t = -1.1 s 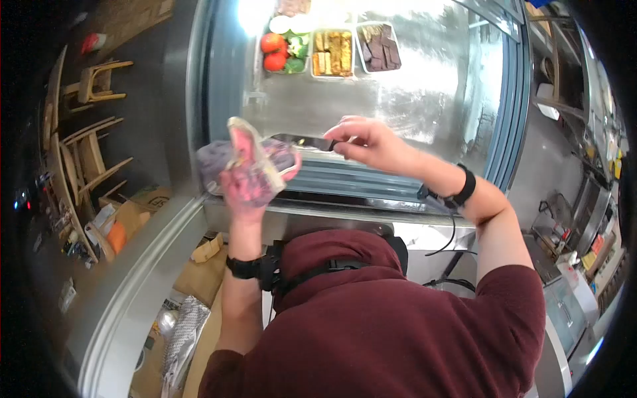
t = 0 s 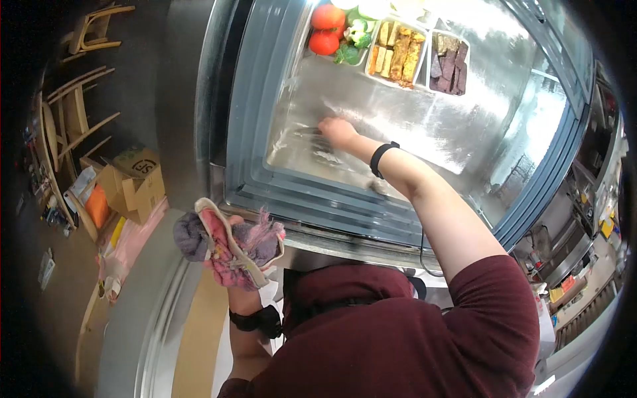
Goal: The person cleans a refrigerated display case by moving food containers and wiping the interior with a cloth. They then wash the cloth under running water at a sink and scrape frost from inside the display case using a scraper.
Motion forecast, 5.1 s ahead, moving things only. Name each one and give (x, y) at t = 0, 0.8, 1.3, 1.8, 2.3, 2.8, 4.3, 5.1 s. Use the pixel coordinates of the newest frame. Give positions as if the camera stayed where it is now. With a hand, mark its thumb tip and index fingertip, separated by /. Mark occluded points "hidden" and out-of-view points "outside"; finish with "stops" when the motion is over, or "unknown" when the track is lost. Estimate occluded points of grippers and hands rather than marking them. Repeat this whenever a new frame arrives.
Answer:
pink and purple cloth: (231, 244) (238, 239) (232, 237) (232, 235) (231, 235) (266, 317) (232, 285) (243, 366)
black-handled scraper knife: hidden hidden (311, 138) (307, 142) (336, 184) (312, 342) (525, 19) (432, 203)
sliding glass display case lid: (559, 40) (559, 40) (559, 40) (559, 40) (559, 40) (559, 40) outside (469, 105)
left hand: (202, 264)/(215, 217) (207, 257)/(223, 211) (201, 247)/(222, 213) (196, 250)/(219, 209) (195, 251)/(221, 211) (222, 327)/(245, 307) (193, 324)/(194, 256) (201, 370)/(231, 372)
right hand: (327, 134)/(323, 132) (326, 143)/(323, 139) (324, 144)/(318, 139) (320, 147)/(314, 142) (330, 182)/(327, 183) (353, 335)/(331, 354) (533, 30)/(527, 23) (438, 227)/(439, 210)

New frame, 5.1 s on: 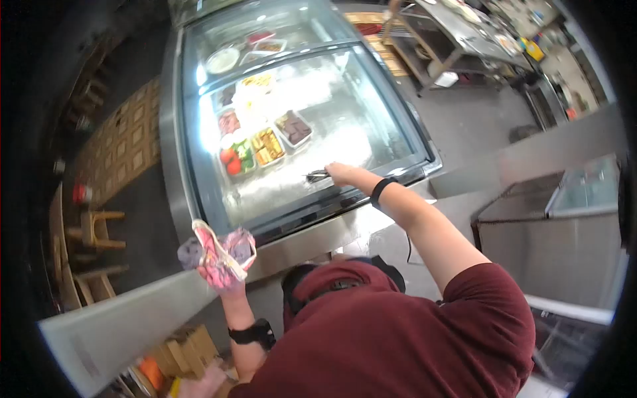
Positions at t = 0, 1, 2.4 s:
pink and purple cloth: (219, 255) (529, 215) (446, 25)
black-handled scraper knife: (320, 175) (533, 239) (465, 43)
sliding glass display case lid: (299, 129) (277, 126) (277, 126)
left hand: (195, 272)/(206, 240) (529, 202)/(529, 206) (439, 20)/(441, 20)
right hand: (338, 181)/(330, 175) (534, 246)/(530, 241) (473, 47)/(473, 49)

